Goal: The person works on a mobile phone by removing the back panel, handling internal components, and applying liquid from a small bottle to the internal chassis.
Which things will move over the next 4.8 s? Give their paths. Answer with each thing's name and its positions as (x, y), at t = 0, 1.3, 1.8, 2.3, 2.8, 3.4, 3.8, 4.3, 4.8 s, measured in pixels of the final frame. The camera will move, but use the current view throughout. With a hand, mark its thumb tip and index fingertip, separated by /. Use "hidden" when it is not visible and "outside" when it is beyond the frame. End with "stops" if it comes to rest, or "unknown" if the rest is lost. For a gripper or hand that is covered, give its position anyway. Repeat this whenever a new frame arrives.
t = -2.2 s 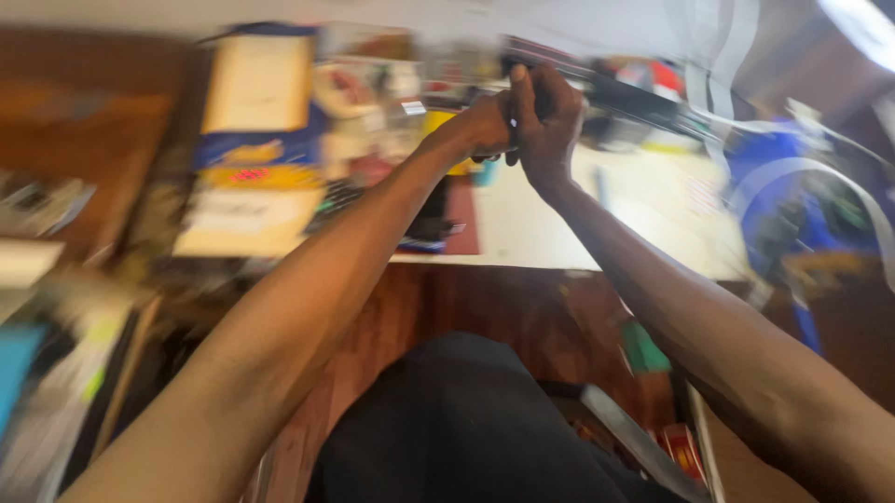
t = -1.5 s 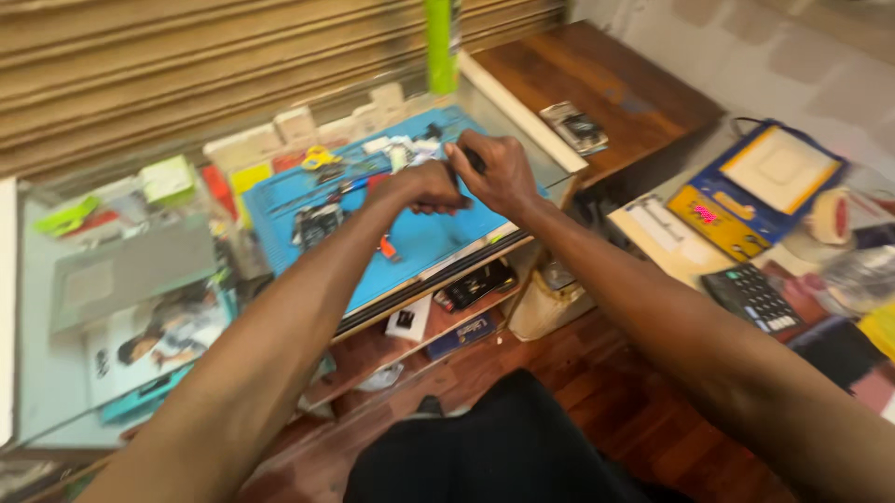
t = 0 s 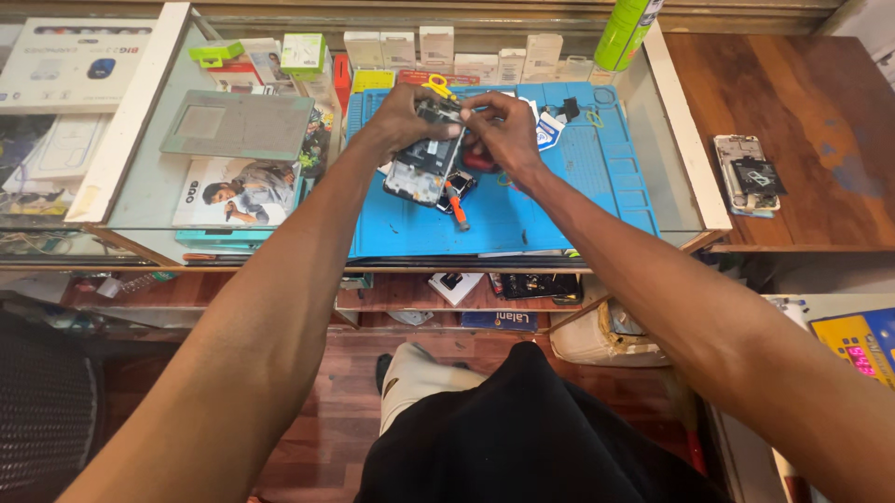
opened phone chassis with battery: (425, 156) (238, 231) (179, 273) (128, 305) (88, 344) (99, 377) (94, 380) stops
flat metal pry tool: hidden (320, 159) (320, 159) (238, 199) (176, 222) (33, 295) (44, 299) (62, 298) (74, 296)
left hand: (456, 137)/(444, 112) (214, 191)/(241, 176) (135, 229)/(170, 211) (49, 255)/(117, 258) (16, 316)/(62, 290) (55, 358)/(18, 332) (48, 360)/(13, 336) (52, 350)/(24, 335) (56, 345)/(33, 332)
right hand: (463, 115)/(462, 105) (312, 139)/(301, 131) (261, 158)/(254, 157) (234, 213)/(243, 186) (174, 205)/(179, 197) (32, 306)/(34, 285) (44, 304)/(45, 289) (57, 302)/(59, 291) (65, 307)/(70, 294)

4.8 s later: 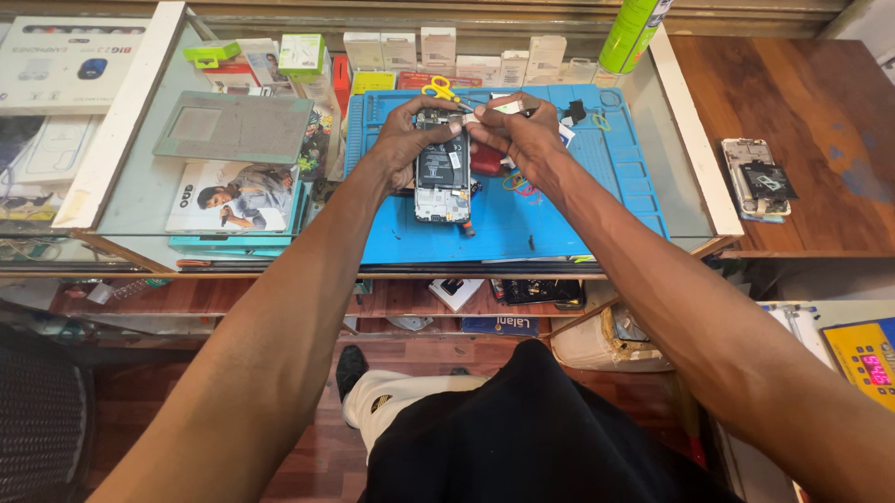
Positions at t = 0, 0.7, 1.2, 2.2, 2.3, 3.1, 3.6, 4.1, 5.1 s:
flat metal pry tool: (499, 110) (499, 109) (495, 106) (496, 110) (497, 110) (468, 119) (465, 120) (470, 121) (479, 121)
right hand: (482, 111)/(490, 107) (478, 112)/(487, 105) (476, 109)/(486, 102) (476, 109)/(486, 105) (477, 108)/(488, 106) (475, 113)/(482, 111) (473, 131)/(476, 115) (471, 127)/(467, 118) (463, 129)/(470, 114)

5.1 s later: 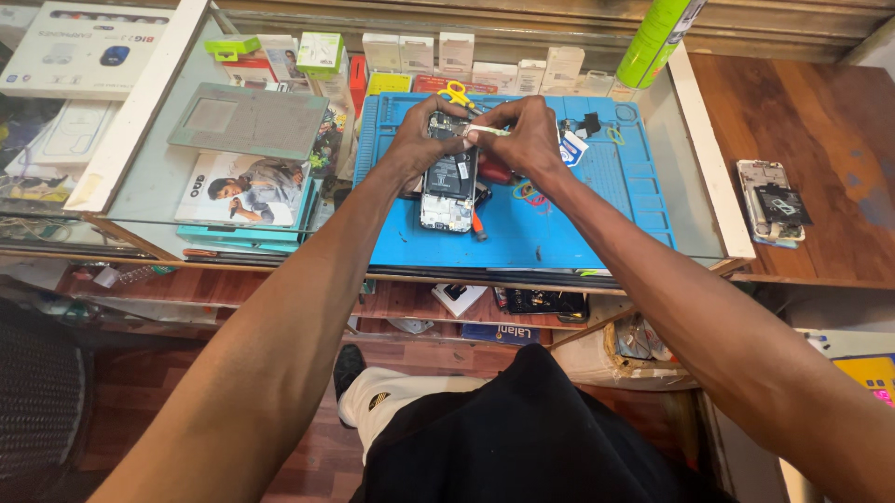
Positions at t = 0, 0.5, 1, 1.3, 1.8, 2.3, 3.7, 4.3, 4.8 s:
left hand: (473, 141)/(464, 115) (479, 138)/(473, 115) (464, 128)/(469, 107) (451, 120)/(463, 108) (433, 118)/(441, 108) (449, 119)/(449, 110) (460, 112)/(453, 98) (461, 124)/(450, 99) (466, 125)/(454, 102)
right hand: (473, 137)/(481, 123) (481, 124)/(484, 125) (474, 125)/(475, 114) (477, 119)/(479, 117) (485, 133)/(491, 121) (462, 126)/(461, 109) (459, 108)/(463, 99) (460, 104)/(461, 100) (459, 90)/(462, 84)

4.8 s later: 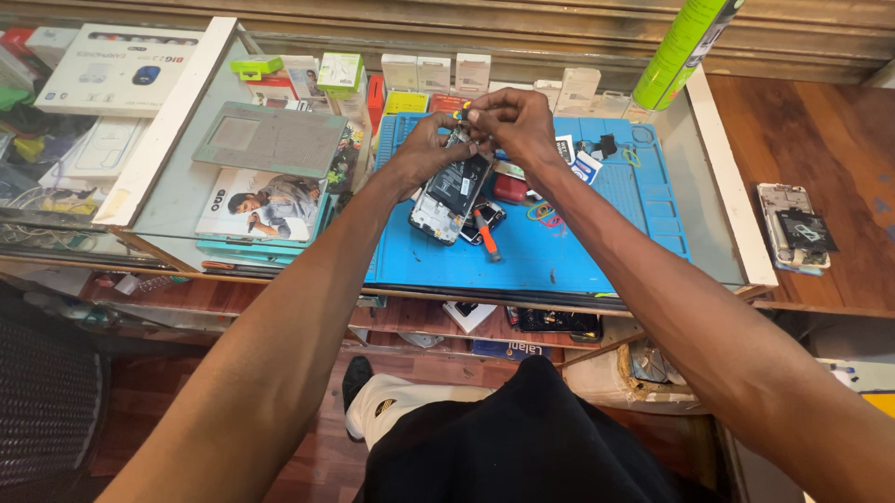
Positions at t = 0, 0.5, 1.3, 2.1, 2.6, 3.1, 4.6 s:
opened phone chassis with battery: (453, 190) (450, 188) (418, 177) (386, 164) (403, 168) (412, 136) (458, 131)
small dark phone camera module: (466, 113) (475, 102) (497, 108) (472, 131) (448, 166) hidden hidden
left hand: (476, 149)/(466, 126) (467, 129)/(472, 129) (416, 130)/(414, 121) (371, 129)/(376, 125) (390, 129)/(404, 134) (368, 109)/(394, 89) (455, 141)/(467, 109)
right hand: (470, 116)/(473, 110) (491, 102)/(484, 97) (509, 110)/(505, 105) (485, 129)/(478, 111) (456, 156)/(450, 152) (453, 139)/(442, 133) (467, 120)/(468, 99)

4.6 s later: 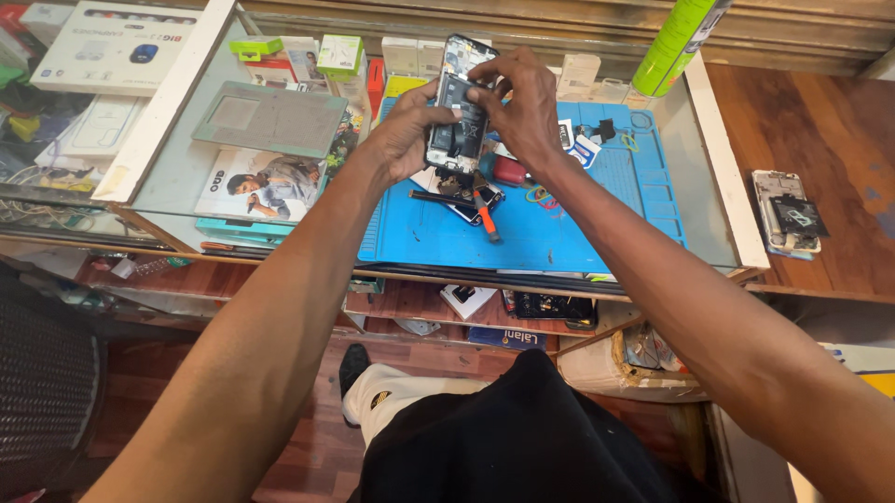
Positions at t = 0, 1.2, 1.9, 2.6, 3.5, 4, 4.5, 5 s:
opened phone chassis with battery: (461, 105) (430, 115) (431, 119) (438, 118) (432, 115) (440, 121) (443, 110) (444, 132)
flat metal pry tool: hidden hidden (505, 128) (511, 80) (503, 75) (487, 86) (486, 72) (481, 95)
left hand: (459, 115)/(471, 83) (446, 116)/(431, 87) (454, 137)/(451, 104) (465, 129)/(469, 102) (466, 124)/(462, 100) (467, 120)/(463, 104) (465, 105)/(466, 96) (464, 124)/(464, 114)
right hand: (471, 94)/(472, 73) (470, 149)/(458, 135) (516, 127)/(518, 122) (476, 97)/(490, 94) (468, 98)/(483, 93) (465, 108)/(484, 103) (463, 105)/(487, 80) (463, 114)/(482, 109)

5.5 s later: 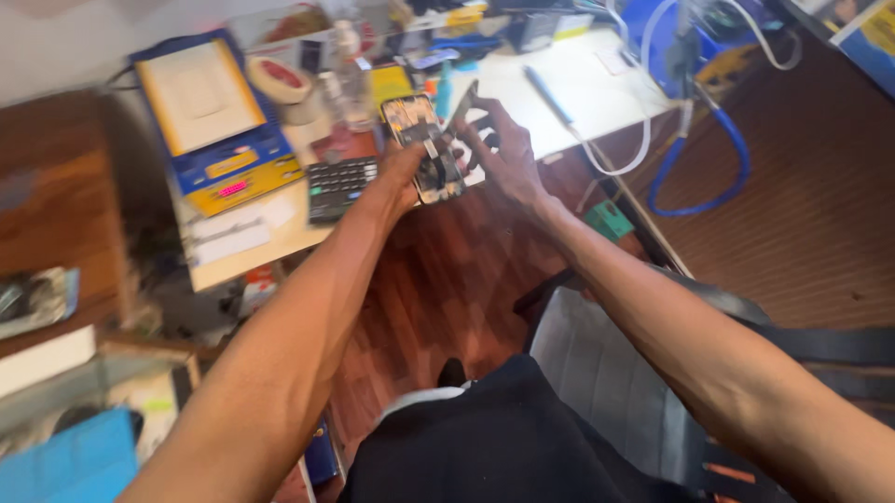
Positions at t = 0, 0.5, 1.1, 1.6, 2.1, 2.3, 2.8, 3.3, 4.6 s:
opened phone chassis with battery: (422, 148) (417, 135) (459, 146) (446, 161) (437, 114) (421, 112) (431, 116) (434, 121) (446, 126)
flat metal pry tool: (460, 112) (481, 113) (503, 114) (495, 133) (491, 81) (459, 68) (465, 61) (470, 66) (483, 77)
small teal squeeze bottle: (443, 92) (443, 92) (511, 144) (517, 130) (497, 109) (477, 102) (447, 97) (434, 92) (502, 62)
left hand: (442, 133)/(441, 122) (430, 122)/(435, 106) (486, 140)/(484, 125) (472, 154)/(475, 139) (466, 107)/(454, 92) (447, 94)/(439, 98) (422, 79)/(452, 93) (407, 77)/(446, 94) (418, 77)/(460, 100)
right hand: (461, 121)/(466, 103) (490, 157)/(497, 143) (506, 155)/(513, 132) (518, 141)/(536, 117) (493, 127)/(523, 72) (479, 124)/(509, 85) (475, 123)/(477, 88) (477, 119)/(470, 83) (529, 99)/(553, 79)

